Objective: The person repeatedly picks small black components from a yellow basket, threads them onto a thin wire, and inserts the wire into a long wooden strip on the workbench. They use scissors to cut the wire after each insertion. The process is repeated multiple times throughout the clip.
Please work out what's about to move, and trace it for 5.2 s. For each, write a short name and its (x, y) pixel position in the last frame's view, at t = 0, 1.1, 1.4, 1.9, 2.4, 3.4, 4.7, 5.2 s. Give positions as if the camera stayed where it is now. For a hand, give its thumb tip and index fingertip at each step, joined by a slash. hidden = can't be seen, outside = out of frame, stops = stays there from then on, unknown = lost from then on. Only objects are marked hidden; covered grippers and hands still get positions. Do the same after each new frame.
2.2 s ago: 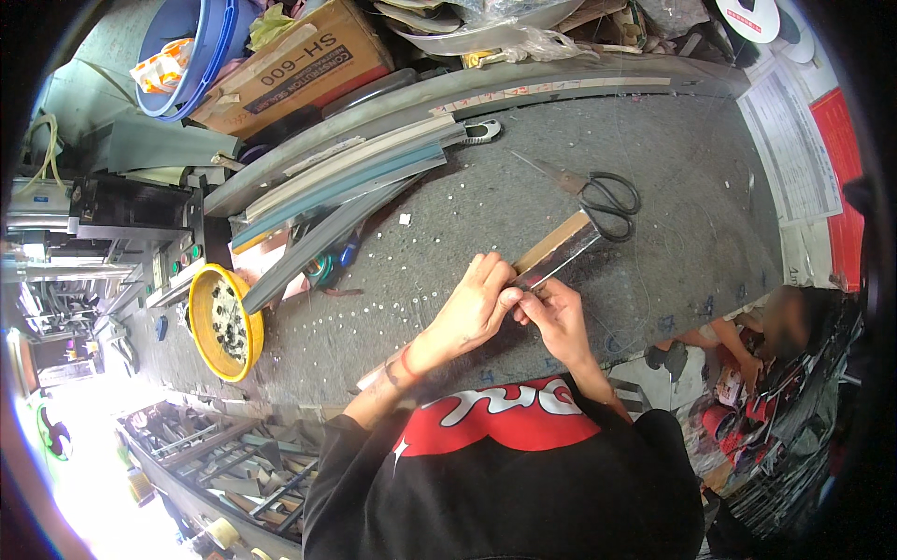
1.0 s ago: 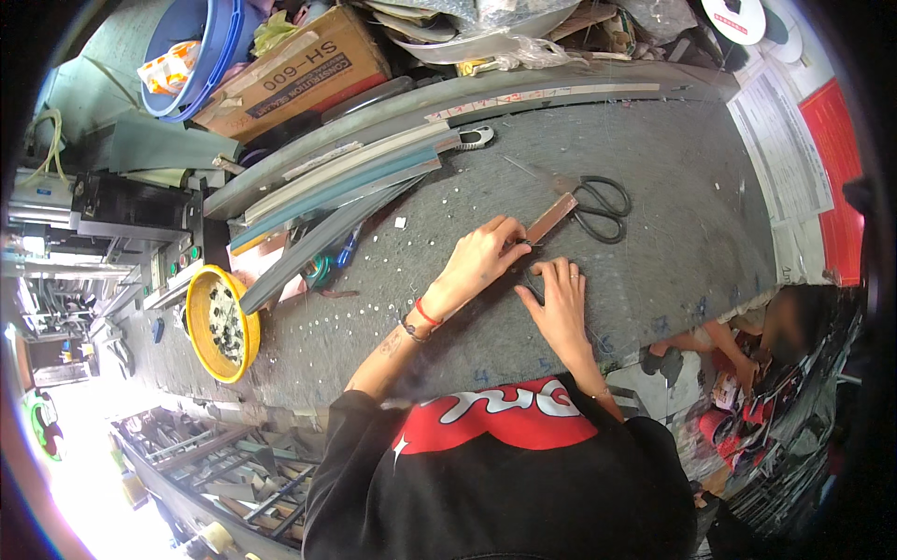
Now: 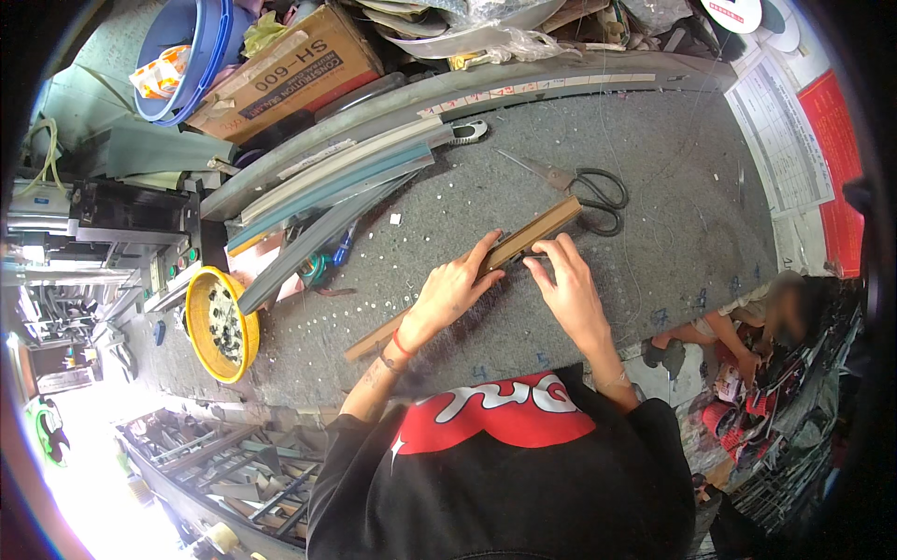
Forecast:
long brown wooden strip: (465, 277) (469, 281) (469, 283) (469, 285) (464, 280) (471, 282) (421, 328) (408, 332)
thin grey cord: (531, 255) hidden hidden (517, 271) hidden hidden hidden hidden
small black plastic clip: (516, 258) hidden hidden (503, 279) (495, 263) (507, 267) (490, 309) hidden
left hand: (500, 278)/(495, 232) (494, 287)/(490, 240) (492, 291)/(487, 242) (491, 299)/(491, 255) (488, 245)/(504, 251) (502, 277)/(497, 244) (399, 360)/(373, 318) (289, 377)/(276, 361)
right hand: (527, 263)/(537, 249) (521, 272)/(532, 277) (520, 267)/(529, 274) (519, 268)/(529, 284) (504, 262)/(522, 283) (516, 267)/(529, 274) (673, 214)/(677, 208) (350, 287)/(357, 283)

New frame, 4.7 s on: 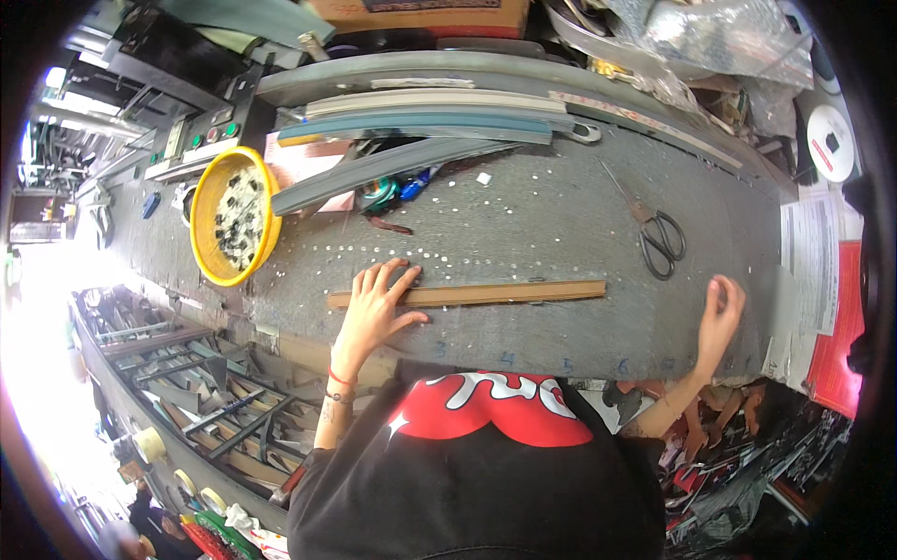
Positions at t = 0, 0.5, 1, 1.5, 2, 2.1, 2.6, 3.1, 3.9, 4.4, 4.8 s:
long brown wooden strip: (467, 295) (451, 295) (451, 295) (451, 295) (454, 294) (462, 291) (461, 284) (469, 285) (480, 278) (485, 285) (509, 247)
thin metal threading wire: hidden hidden hidden hidden (414, 301) (422, 309) (413, 323) (404, 329) (403, 326) (405, 318) (410, 272)
left hand: (425, 319)/(416, 268) (299, 300)/(290, 278) (286, 197)/(278, 200) (262, 208)/(262, 210) (380, 320)/(368, 284) (375, 312)/(370, 280) (364, 296)/(365, 282) (365, 300)/(364, 284) (389, 295)/(384, 280) (387, 302)/(381, 289) (393, 278)/(382, 267)
right hand: (714, 285)/(716, 281) (425, 229)/(430, 227) (454, 284)/(455, 279) (410, 300)/(419, 295) (394, 341)/(388, 340) (406, 351)/(402, 349) (411, 373)/(411, 369) (411, 378)/(407, 377) (411, 378)/(410, 374) (411, 356)/(409, 356) (517, 324)/(526, 316)

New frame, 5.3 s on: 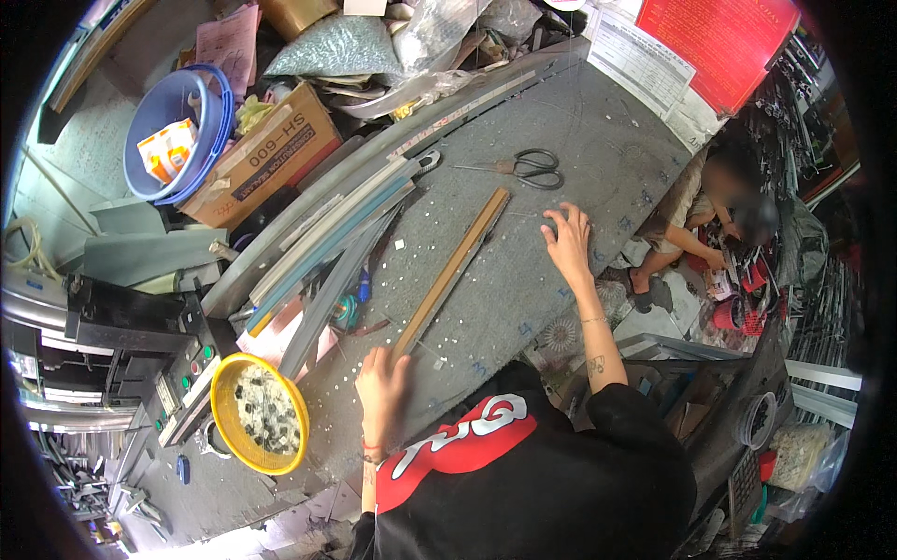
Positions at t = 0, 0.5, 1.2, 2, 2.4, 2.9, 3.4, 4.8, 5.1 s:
thin grey cord: (533, 214) (552, 217) (571, 164) (575, 66) (581, 76) (596, 105) (507, 282) (361, 398) (342, 418)
left hand: (404, 357)/(391, 356) (406, 355)/(387, 353) (368, 420)/(362, 422) (312, 368)/(316, 374) (335, 313)/(327, 316) (527, 243)/(493, 214) (421, 391)/(429, 374) (328, 404)/(348, 401) (303, 439)/(318, 432)
right hand: (546, 230)/(550, 213) (571, 210)/(572, 207) (575, 158)/(575, 153) (573, 60)/(575, 57) (585, 13)/(594, 14) (571, 173)/(555, 195) (520, 281)/(517, 301) (401, 388)/(410, 400) (385, 376)/(388, 382)

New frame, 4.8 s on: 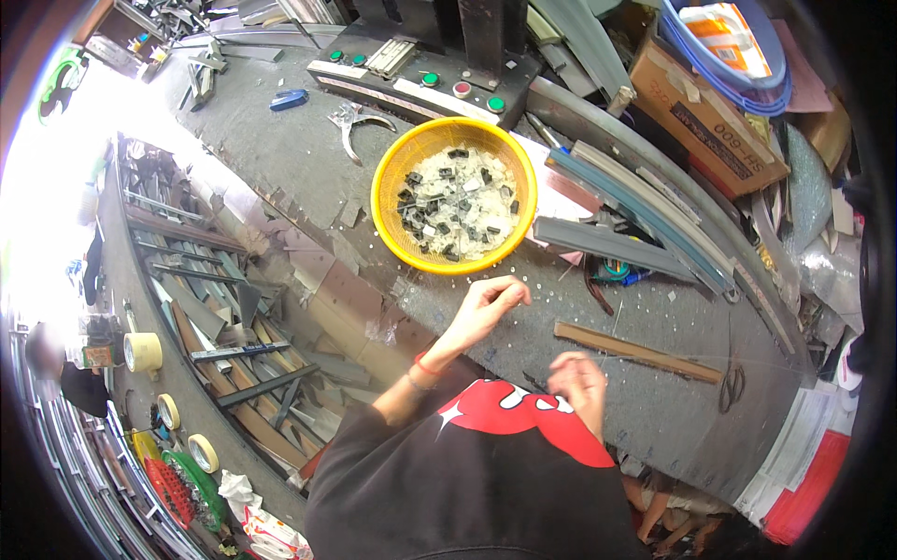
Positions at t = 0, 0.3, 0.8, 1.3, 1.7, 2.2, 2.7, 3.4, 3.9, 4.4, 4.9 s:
thin grey cord: (540, 322) (509, 307) (556, 350) (579, 328) (596, 331) (594, 335) (589, 337) stops
left hand: (521, 288)/(526, 304) (459, 266)/(473, 281) (550, 341)/(544, 330) (420, 202)/(417, 200) (409, 194)/(410, 189) (436, 228)/(442, 220) (426, 203)/(429, 208) (444, 213)/(468, 201) (432, 214)/(450, 209) (487, 232)/(484, 222) (469, 205)/(473, 207)
right hand: (568, 363)/(554, 373) (579, 346)/(566, 345) (561, 373)/(552, 360) (585, 334)/(575, 330) (606, 340)/(594, 333) (603, 343)/(591, 336) (598, 344)/(586, 339) (592, 346)/(580, 339) stops

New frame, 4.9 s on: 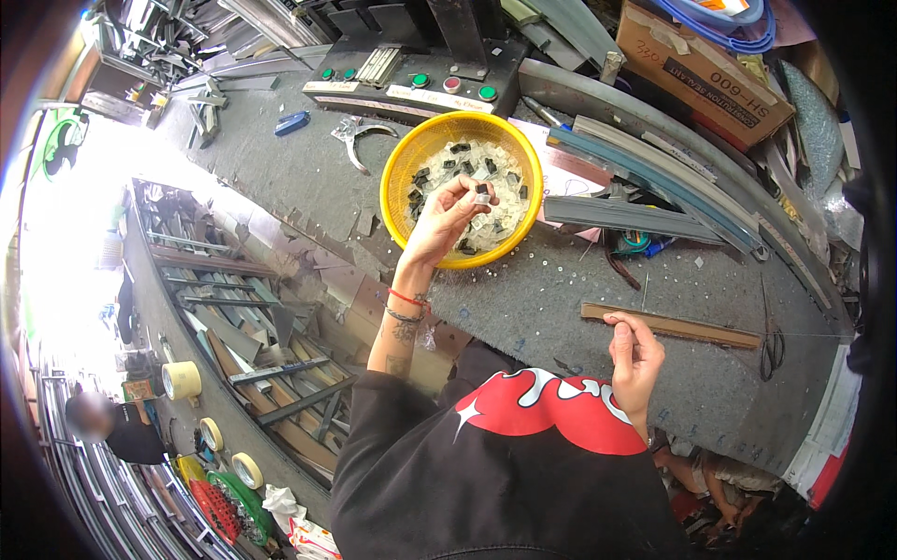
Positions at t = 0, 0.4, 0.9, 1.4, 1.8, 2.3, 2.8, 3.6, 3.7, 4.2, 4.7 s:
thin grey cord: (610, 318) (609, 318) (607, 317) (611, 312) (606, 306) (554, 293) (560, 302) (711, 402) (649, 377) (622, 370) (622, 368)
small black plastic clip: (482, 189) (455, 182) (457, 202) (477, 205) (493, 209) (540, 253) (567, 290) (638, 375) (643, 382) (605, 383) (606, 384)
left hand: (474, 196)/(479, 197) (442, 186)/(450, 186) (463, 187)/(471, 178) (498, 228)/(499, 217) (502, 216)/(500, 219) (522, 242)/(545, 245) (562, 287)/(561, 284) (611, 324)/(614, 302) stops
right hand: (618, 326)/(606, 320) (617, 325)/(605, 318) (614, 326)/(604, 320) (615, 321)/(608, 314) (612, 311)/(603, 306) (564, 309)/(559, 315) (565, 316)/(562, 310) (721, 406)/(718, 400) (656, 374)/(649, 373) (621, 371)/(615, 369) (621, 370)/(616, 367)

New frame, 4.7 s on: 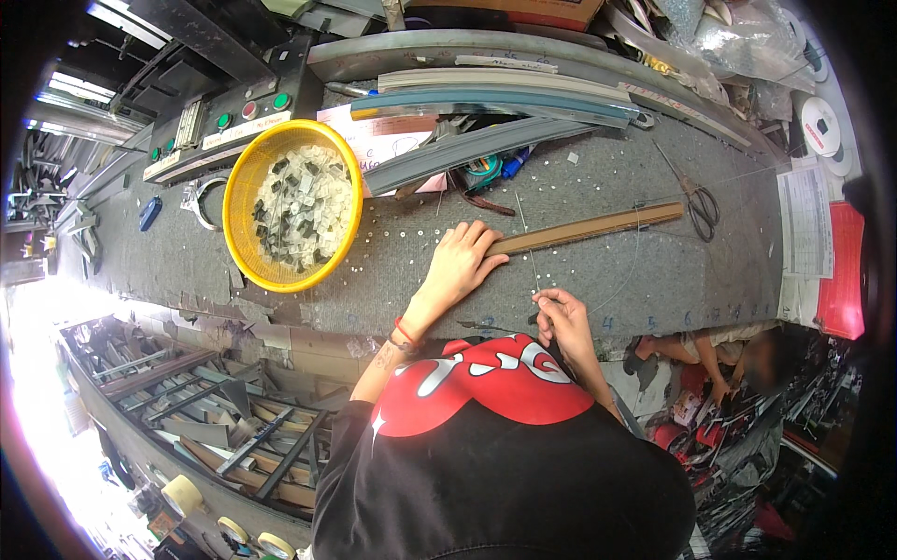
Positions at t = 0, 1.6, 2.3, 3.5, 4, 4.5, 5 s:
long brown wooden strip: (579, 230) (591, 228) (581, 255) stops
thin metal threading wire: (527, 242) (525, 244) (527, 220) hidden hidden hidden hidden
thin grey cord: (541, 297) hidden hidden (479, 209) (541, 145) (482, 239) (487, 263)
small black plastic clip: hidden hidden hidden hidden (448, 234) (426, 234) (433, 251)
left hand: (506, 260)/(497, 239) (515, 240)/(511, 235) (539, 238)/(523, 237) (528, 226)/(514, 233) (463, 245)/(441, 208) (424, 245)/(419, 226) (433, 271)/(417, 257)
right hand: (541, 300)/(535, 299) (533, 213)/(540, 209) (521, 176)/(528, 184) (474, 187)/(468, 207) (586, 120)/(559, 114) (494, 236)/(490, 237) (494, 267)/(499, 261)

